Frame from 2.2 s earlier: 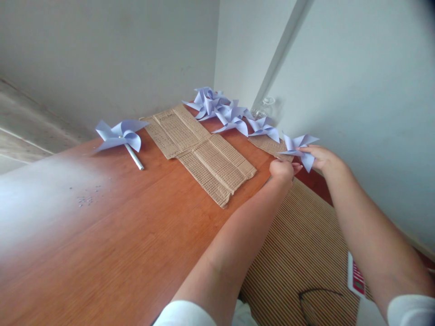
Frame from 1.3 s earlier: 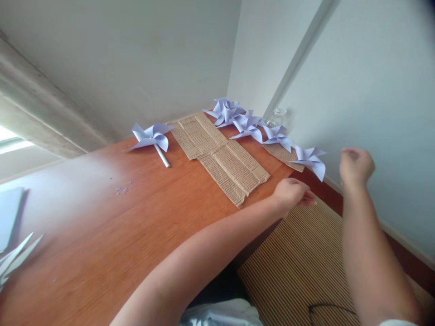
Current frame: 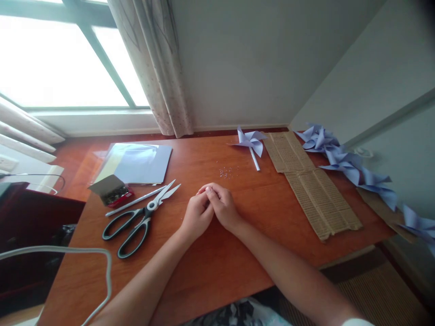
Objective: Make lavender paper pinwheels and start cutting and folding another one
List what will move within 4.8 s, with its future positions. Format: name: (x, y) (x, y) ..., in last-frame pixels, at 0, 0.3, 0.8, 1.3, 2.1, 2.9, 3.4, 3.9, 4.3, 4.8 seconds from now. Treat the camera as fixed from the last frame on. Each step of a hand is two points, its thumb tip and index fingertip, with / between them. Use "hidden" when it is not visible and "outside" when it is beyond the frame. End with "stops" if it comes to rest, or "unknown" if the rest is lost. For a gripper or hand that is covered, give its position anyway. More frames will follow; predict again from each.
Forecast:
lavender square paper sheet: hidden hidden hidden hidden hidden (164, 156) (197, 187) (189, 210) (200, 227) (215, 231)
left hand: (216, 199)/(218, 206) (216, 201)/(217, 209) (216, 203)/(218, 210) (210, 201)/(212, 208) (166, 168)/(158, 165) (163, 163)/(158, 167) (207, 201)/(202, 208) (204, 233)/(205, 237) (204, 260)/(208, 264) (214, 255)/(218, 254)
right hand: (206, 187)/(199, 196) (207, 188)/(198, 196) (209, 190)/(198, 199) (206, 191)/(199, 195) (205, 198)/(200, 201) (205, 201)/(199, 204) (217, 192)/(207, 177) (218, 201)/(202, 189) (234, 223)/(215, 213) (246, 240)/(243, 226)

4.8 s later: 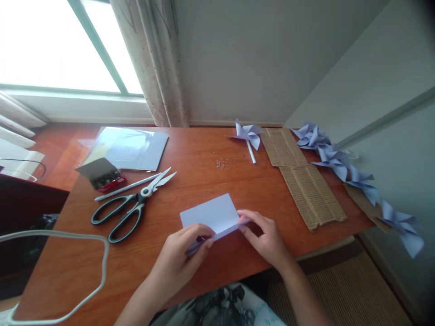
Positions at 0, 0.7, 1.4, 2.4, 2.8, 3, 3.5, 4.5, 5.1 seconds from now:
lavender square paper sheet: (210, 218) (216, 215) (218, 214) (228, 226) (223, 223) (222, 218) (220, 223) (209, 223) (231, 229)
left hand: (208, 240)/(213, 239) (232, 271)/(237, 243) (206, 238)/(201, 212) (203, 244)/(214, 235) (200, 241)/(211, 231) (200, 239)/(210, 228) (207, 244)/(210, 220) (234, 266)/(229, 237) (223, 243)/(224, 221)
right hand: (241, 227)/(237, 214) (242, 215)/(240, 199) (250, 218)/(242, 218) (258, 215)/(251, 213) (247, 239)/(236, 235) (241, 238)/(235, 240) (233, 222)/(228, 211) (210, 211)/(210, 196) (229, 217)/(226, 218)

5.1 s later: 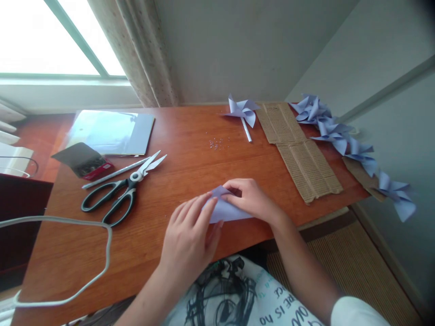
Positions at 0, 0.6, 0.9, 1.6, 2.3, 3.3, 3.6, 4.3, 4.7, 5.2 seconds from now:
lavender square paper sheet: (225, 207) (224, 216) (222, 216) (223, 217) (223, 217) (223, 217) (224, 217) (224, 217) (224, 217) (214, 195)
left hand: (217, 221)/(217, 200) (219, 205)/(216, 211) (218, 204)/(217, 205) (219, 203)/(217, 209) (219, 203)/(216, 209) (219, 204)/(216, 210) (219, 204)/(216, 209) (220, 204)/(217, 210) (217, 203)/(215, 209) (201, 189)/(200, 182)
right hand: (223, 196)/(220, 197) (227, 201)/(226, 200) (227, 197)/(225, 199) (226, 198)/(225, 202) (227, 198)/(225, 203) (226, 198)/(225, 203) (226, 198)/(225, 203) (227, 199)/(225, 203) (224, 198)/(222, 198) (215, 179)/(213, 182)

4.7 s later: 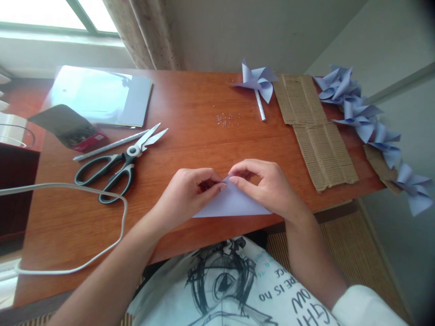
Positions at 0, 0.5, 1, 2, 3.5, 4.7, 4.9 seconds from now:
lavender square paper sheet: (230, 201) (220, 177) (211, 164) (212, 166) stops
left hand: (224, 186)/(221, 192) (207, 168)/(204, 161) (233, 193)/(227, 169) (232, 190)/(227, 170) (250, 216)/(230, 172) stops
right hand: (232, 180)/(229, 181) (222, 159)/(220, 162) (214, 146)/(211, 150) (217, 149)/(214, 151) (217, 147)/(214, 151) (267, 173)/(254, 156) (248, 172)/(237, 165)

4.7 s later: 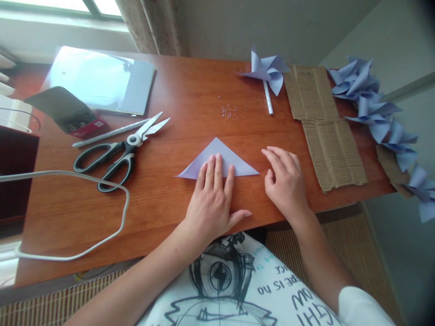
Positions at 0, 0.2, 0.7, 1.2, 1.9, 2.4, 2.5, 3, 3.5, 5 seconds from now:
lavender square paper sheet: (217, 159) (216, 159) (215, 159) (220, 159) (219, 159) (220, 159) (220, 159) (218, 160) (223, 163) (227, 176)
left hand: (251, 212)/(233, 167) (251, 212)/(233, 167) (248, 211)/(230, 167) (212, 215)/(201, 172) (251, 208)/(239, 173) (219, 204)/(208, 173) (208, 204)/(193, 173) (222, 200)/(223, 177) (227, 194)/(228, 176) (201, 184)/(210, 170)
right hand: (271, 170)/(259, 151) (252, 167)/(240, 159) (234, 164)/(225, 161) (239, 164)/(230, 160) (243, 166)/(231, 153) (242, 167)/(232, 151) (242, 167)/(232, 152) (256, 156)/(253, 147) (252, 165)/(253, 147) (230, 188)/(215, 172)

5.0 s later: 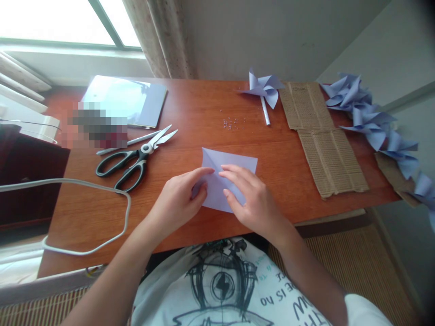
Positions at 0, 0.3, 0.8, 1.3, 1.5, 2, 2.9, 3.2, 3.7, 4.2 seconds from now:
lavender square paper sheet: (227, 179) (219, 178) (222, 181) (222, 185) (223, 184) (220, 179) (221, 178) (222, 178) (210, 177) (204, 179)
left hand: (204, 187)/(212, 174) (197, 181)/(204, 170) (206, 203)/(219, 190) (205, 204)/(217, 191) (209, 200)/(215, 193) (206, 197)/(214, 191) (205, 191)/(211, 180) (213, 194)/(218, 169) (230, 209)/(228, 181) (233, 210)/(224, 181)
right hand: (229, 190)/(215, 175) (231, 191)/(220, 180) (237, 193)/(223, 181) (234, 196)/(224, 181) (234, 198)/(225, 182) (239, 215)/(228, 182) (239, 186)/(235, 171) (235, 177)/(231, 164) (229, 165)/(224, 158) (216, 163)/(218, 161)

